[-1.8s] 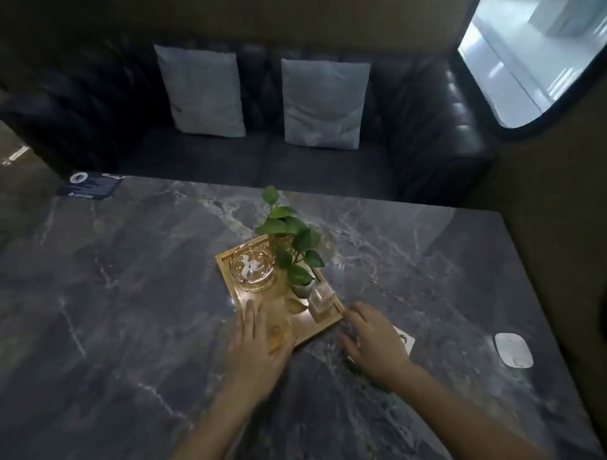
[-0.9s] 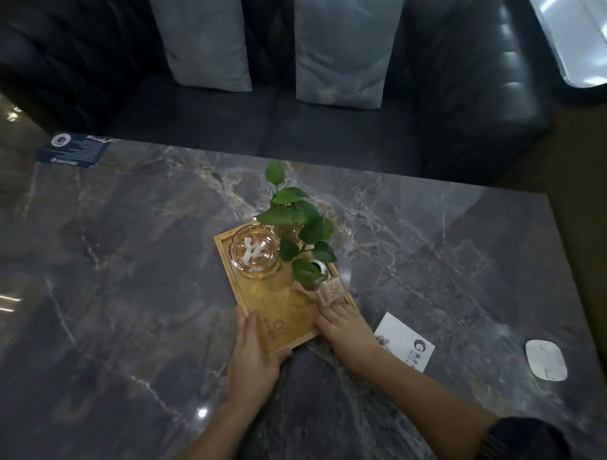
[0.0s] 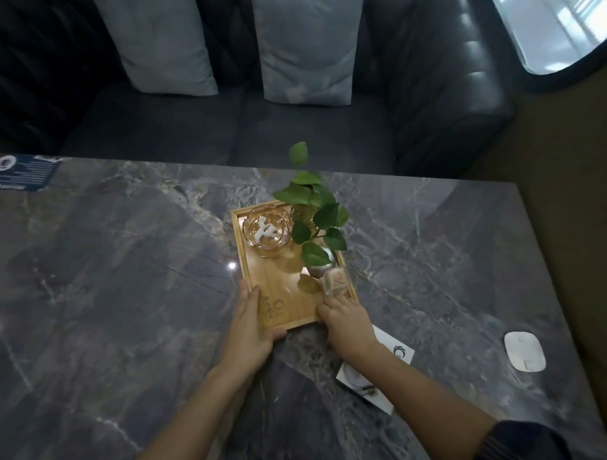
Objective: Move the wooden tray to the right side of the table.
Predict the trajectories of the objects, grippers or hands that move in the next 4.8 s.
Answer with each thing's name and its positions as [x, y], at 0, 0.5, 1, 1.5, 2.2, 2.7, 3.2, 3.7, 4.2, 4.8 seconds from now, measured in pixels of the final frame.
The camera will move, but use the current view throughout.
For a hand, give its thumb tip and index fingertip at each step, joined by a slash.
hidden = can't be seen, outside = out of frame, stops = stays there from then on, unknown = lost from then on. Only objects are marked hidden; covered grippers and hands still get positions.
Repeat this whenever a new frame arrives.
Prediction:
wooden tray with plant and ashtray: [290, 262] [325, 246] [347, 244] [376, 244] [431, 247] [433, 247] [455, 246] [475, 248] [491, 250] [510, 251]
left hand: [288, 329]/[255, 282] [312, 309]/[286, 259] [333, 302]/[309, 253] [363, 304]/[339, 251] [423, 308]/[398, 253] [425, 308]/[394, 262] [448, 306]/[418, 257] [470, 308]/[437, 258] [488, 309]/[452, 258] [511, 312]/[475, 265]
right hand: [332, 334]/[326, 327] [360, 321]/[352, 317] [378, 317]/[372, 312] [407, 313]/[401, 308] [455, 316]/[454, 312] [471, 309]/[474, 303] [493, 311]/[498, 307] [517, 318]/[522, 318] [545, 331]/[530, 308] [561, 334]/[547, 315]

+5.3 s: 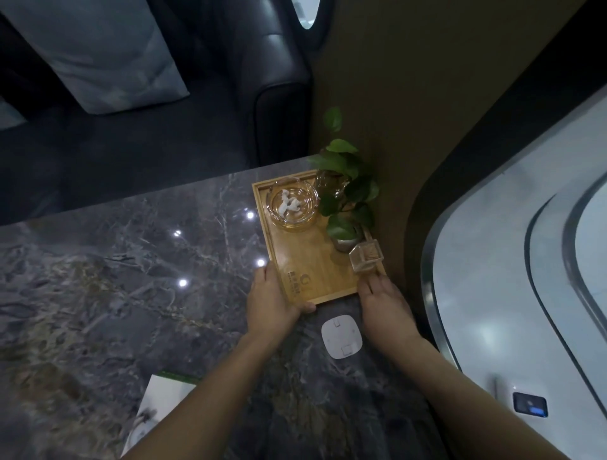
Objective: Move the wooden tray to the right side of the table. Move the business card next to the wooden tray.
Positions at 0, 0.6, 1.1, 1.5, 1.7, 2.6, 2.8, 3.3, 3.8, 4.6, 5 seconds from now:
wooden tray with plant and ashtray: [318, 237] [322, 251] stops
white printed business card box: [164, 408] [164, 408] [164, 408] [164, 408] [164, 408] [162, 429] [158, 431] [160, 429] [155, 439] [175, 451] [213, 449]
left hand: [318, 306]/[281, 263] [324, 323]/[283, 275] [319, 327]/[284, 275] [290, 358]/[264, 309] [264, 402]/[240, 343] outside/[122, 409] outside/[136, 424] outside/[149, 420] [135, 444]/[134, 429] outside/[149, 444] outside/[171, 439]
right hand: [366, 302]/[359, 281] [373, 320]/[366, 299] [368, 333]/[367, 298] [337, 363]/[344, 329] [305, 397]/[317, 351] outside/[203, 388] outside/[204, 384] outside/[198, 383] outside/[175, 398] outside/[207, 453] outside/[249, 442]

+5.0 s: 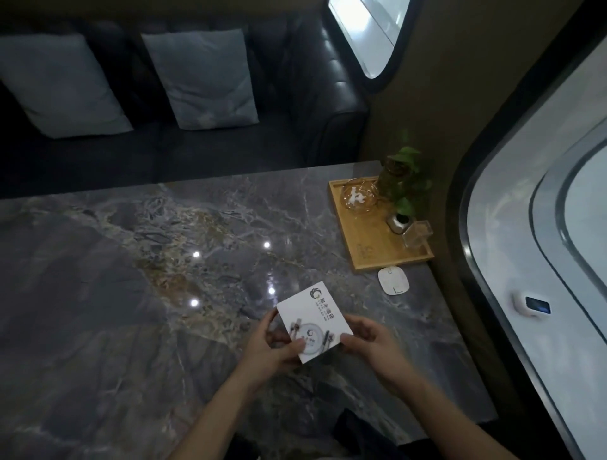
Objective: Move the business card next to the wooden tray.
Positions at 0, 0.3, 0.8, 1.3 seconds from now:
white printed business card box: [314, 322] [334, 317] [380, 308] [411, 292]
left hand: [307, 347]/[288, 309] [335, 341]/[313, 306] [381, 325]/[368, 297] [415, 304]/[407, 279]
right hand: [341, 340]/[339, 321] [367, 333]/[363, 319] [405, 323]/[409, 296] [430, 314]/[428, 287]

